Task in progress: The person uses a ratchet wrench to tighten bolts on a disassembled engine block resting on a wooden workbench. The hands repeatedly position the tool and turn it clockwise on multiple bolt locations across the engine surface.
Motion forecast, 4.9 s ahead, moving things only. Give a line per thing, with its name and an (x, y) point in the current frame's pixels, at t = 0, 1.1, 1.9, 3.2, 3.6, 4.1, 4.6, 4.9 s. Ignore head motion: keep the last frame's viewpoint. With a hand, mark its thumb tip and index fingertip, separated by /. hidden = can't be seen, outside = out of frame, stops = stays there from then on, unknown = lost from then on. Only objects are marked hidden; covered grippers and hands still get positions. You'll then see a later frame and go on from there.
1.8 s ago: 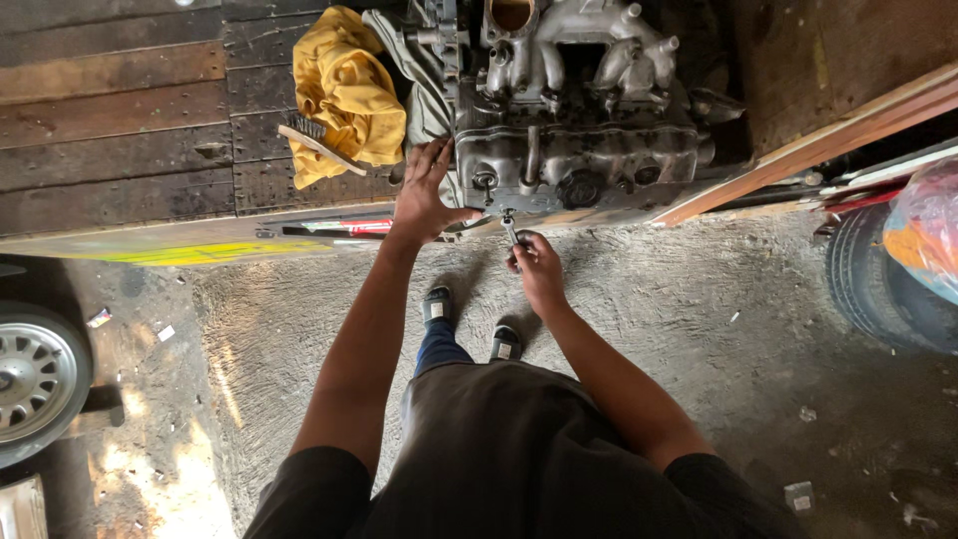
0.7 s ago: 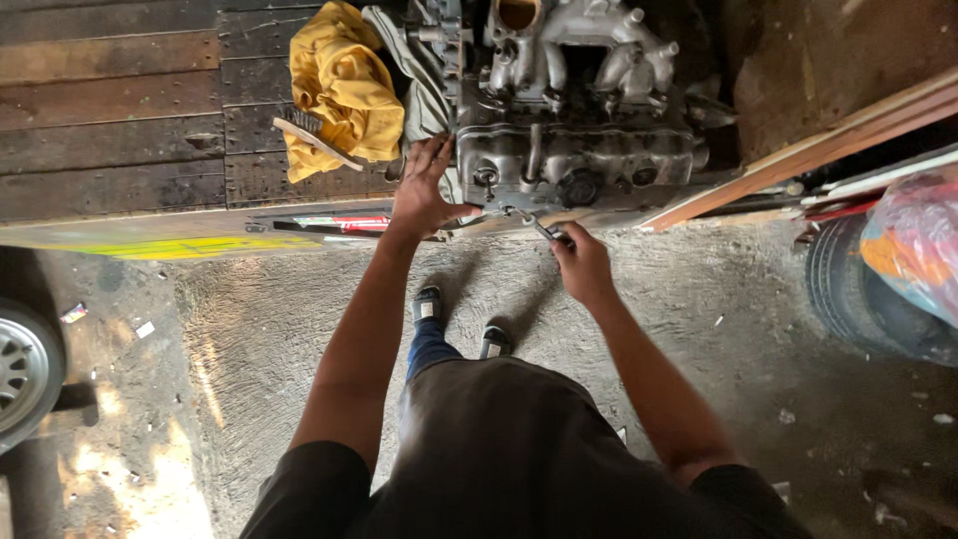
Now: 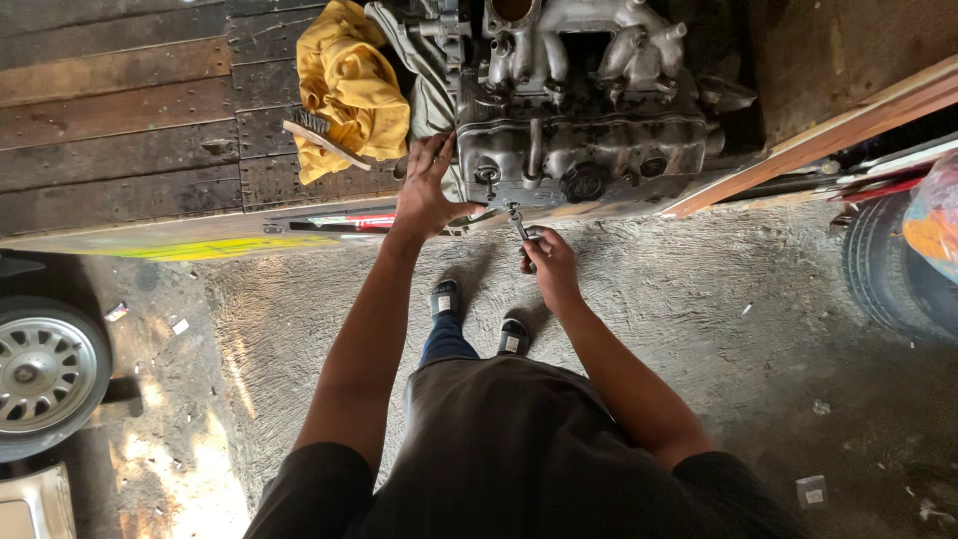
silver metal wrench: (522, 234) (531, 225) (538, 236) (536, 207) (548, 231) (521, 233) (525, 231) (532, 229)
right hand: (526, 243)/(524, 240) (536, 232)/(535, 223) (539, 246)/(540, 244) (544, 224)/(536, 214) (555, 247)/(559, 228) (526, 243)/(528, 237) (527, 243)/(526, 239) (535, 238)/(535, 233)

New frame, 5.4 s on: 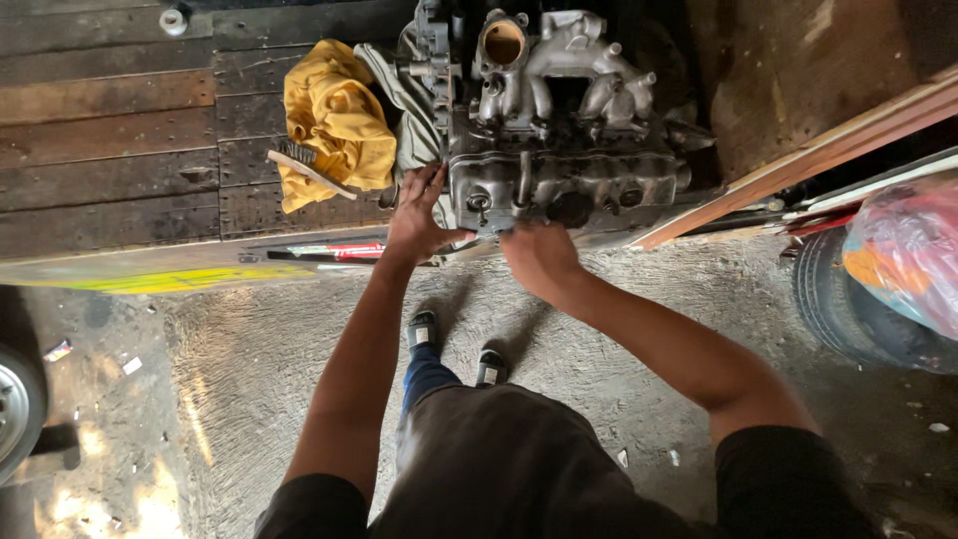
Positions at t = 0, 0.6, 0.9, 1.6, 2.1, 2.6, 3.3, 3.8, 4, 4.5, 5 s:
silver metal wrench: (513, 231) (510, 263) (510, 261) (520, 231) (522, 260) (505, 261) (520, 249) (533, 243) (523, 263) (506, 264) (508, 258)
right hand: (523, 243)/(525, 241) (515, 274)/(513, 264) (513, 270)/(512, 261) (528, 244)/(525, 235) (522, 269)/(522, 258) (507, 271)/(507, 260) (530, 261)/(527, 248) (535, 253)/(534, 243) (524, 271)/(523, 262) (508, 270)/(507, 262) (510, 266)/(509, 261)

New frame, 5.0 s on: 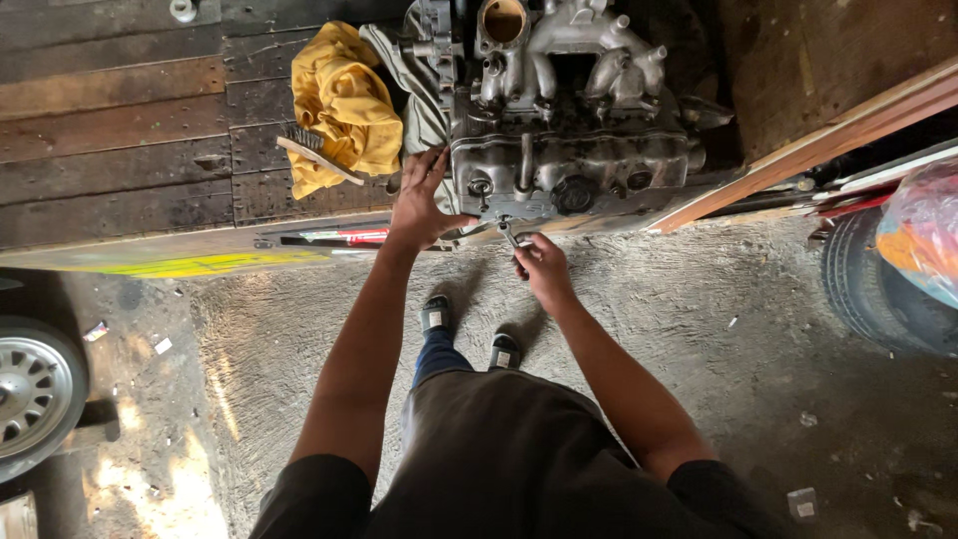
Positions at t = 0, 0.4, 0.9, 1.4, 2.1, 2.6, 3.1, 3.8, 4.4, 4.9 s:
silver metal wrench: (515, 244) (520, 220) (539, 247) (512, 252) (521, 246) (523, 247) (523, 243) (517, 222) (515, 251) (509, 247)
right hand: (517, 252)/(516, 248) (534, 240)/(524, 224) (541, 253)/(540, 242) (515, 260)/(514, 254) (524, 254)/(522, 245) (524, 252)/(526, 241) (527, 250)/(528, 236) (531, 237)/(525, 228) (518, 263)/(519, 256) (511, 257)/(510, 251)

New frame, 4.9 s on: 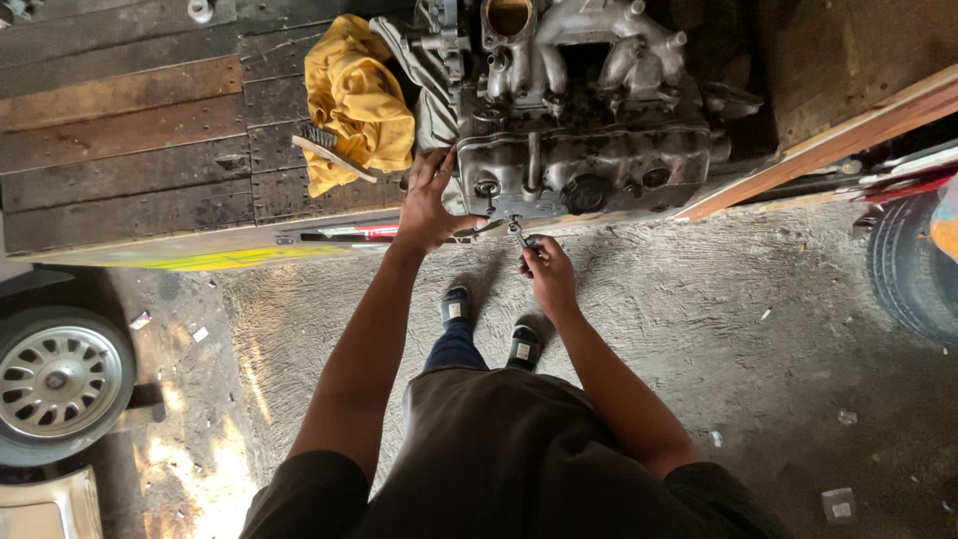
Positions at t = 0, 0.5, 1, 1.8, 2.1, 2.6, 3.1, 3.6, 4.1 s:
silver metal wrench: (524, 243) (529, 230) (543, 242) (531, 242) (534, 236) (532, 218) (541, 243) (529, 243) (528, 241)
right hand: (526, 253)/(525, 247) (544, 241)/(542, 230) (547, 252)/(547, 248) (530, 249)/(527, 243) (533, 244)/(531, 236) (540, 232)/(539, 232) (544, 250)/(546, 247) (532, 251)/(529, 244) (531, 250)/(529, 243)

